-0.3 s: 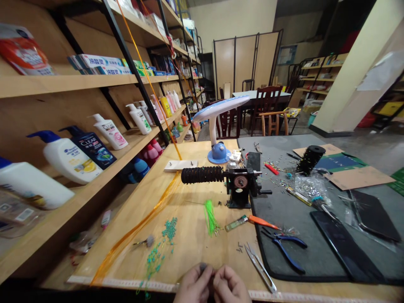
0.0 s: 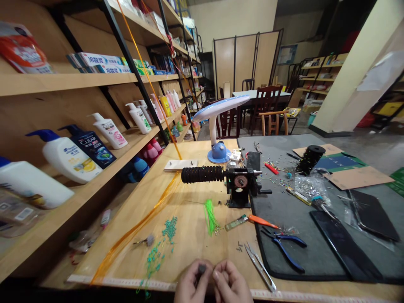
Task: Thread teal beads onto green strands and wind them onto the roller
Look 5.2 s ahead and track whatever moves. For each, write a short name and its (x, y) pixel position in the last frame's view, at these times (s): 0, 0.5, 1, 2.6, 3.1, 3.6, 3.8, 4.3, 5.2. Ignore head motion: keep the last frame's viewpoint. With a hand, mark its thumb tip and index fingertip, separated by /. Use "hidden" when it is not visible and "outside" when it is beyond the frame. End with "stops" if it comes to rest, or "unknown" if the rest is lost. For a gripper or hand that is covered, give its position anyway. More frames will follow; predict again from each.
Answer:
small gray cylindrical spool with line: (202, 268) (198, 266) (196, 261) hidden hidden (191, 279) (197, 283) (200, 288) (201, 291)
left hand: (213, 266)/(214, 275) (209, 266)/(210, 270) (206, 260)/(206, 271) unknown
right hand: (216, 268)/(214, 277) (208, 270)/(212, 279) (207, 270)/(208, 275) (218, 260)/(213, 256) unknown

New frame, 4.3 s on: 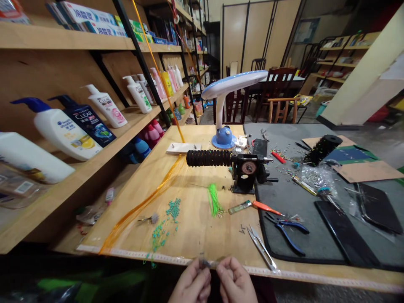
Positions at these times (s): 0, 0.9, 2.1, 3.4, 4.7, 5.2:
small gray cylindrical spool with line: (204, 263) (205, 267) (198, 270) (202, 273) (201, 272) (193, 272)
left hand: (210, 267)/(210, 273) (212, 271)/(212, 272) (206, 275)/(206, 274) (211, 277)/(206, 285) (212, 274)/(208, 284) (210, 270)/(208, 279)
right hand: (219, 263)/(219, 273) (216, 264)/(215, 274) (207, 280)/(210, 293) (212, 272)/(212, 280) (218, 263)/(219, 273) (215, 264)/(214, 269)

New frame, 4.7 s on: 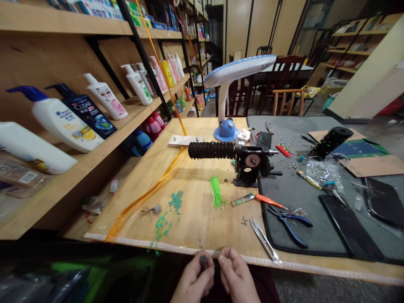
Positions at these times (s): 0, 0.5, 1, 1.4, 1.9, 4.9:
small gray cylindrical spool with line: (204, 261) (196, 260) (193, 236) (194, 240) (205, 237) (201, 252)
left hand: (214, 263)/(210, 272) (213, 260)/(211, 267) (203, 235)/(206, 238) (203, 242)/(205, 243) (218, 240)/(212, 248) (218, 260)/(212, 263)
right hand: (221, 254)/(221, 262) (218, 254)/(216, 259) (209, 262)/(213, 273) (222, 253)/(221, 262) (226, 250)/(220, 255) (224, 259)/(221, 265)

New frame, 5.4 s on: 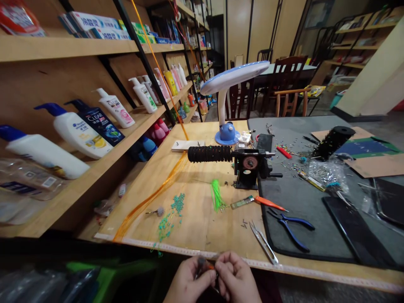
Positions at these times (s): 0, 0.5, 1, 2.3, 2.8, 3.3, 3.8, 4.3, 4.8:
small gray cylindrical spool with line: (202, 263) (202, 265) (202, 266) (201, 267) (201, 266) (202, 267) (204, 270) stops
right hand: (217, 260)/(217, 267) (218, 262)/(219, 274) (216, 265)/(220, 279) (221, 272)/(228, 284) (219, 286)/(225, 292) (218, 287)/(225, 292) (216, 273)/(222, 285) (223, 264)/(226, 276) (227, 262)/(227, 274)

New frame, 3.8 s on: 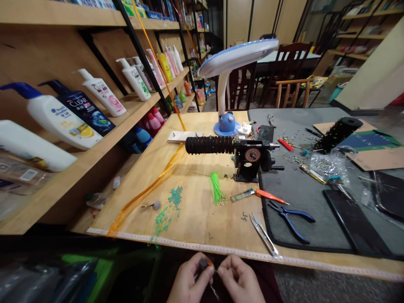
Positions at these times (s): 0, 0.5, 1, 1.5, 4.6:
small gray cylindrical spool with line: (203, 263) (205, 266) (204, 264) (206, 263) (209, 233)
left hand: (215, 264)/(212, 275) (217, 267)/(214, 278) (216, 270)/(213, 274) (217, 275)/(215, 275) (224, 243)/(220, 240)
right hand: (216, 266)/(222, 276) (224, 258)/(226, 268) (228, 256)/(227, 266) (226, 255)/(226, 265) (230, 247)/(227, 255)

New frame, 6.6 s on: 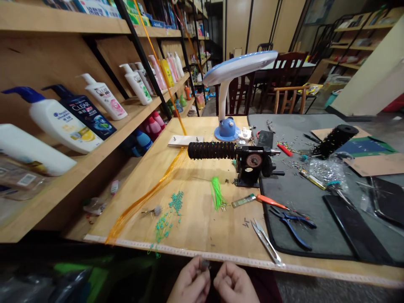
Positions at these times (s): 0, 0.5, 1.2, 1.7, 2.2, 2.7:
right hand: (209, 278)/(219, 285) (208, 280)/(217, 286) (213, 267)/(213, 274) (221, 260)/(221, 272) stops

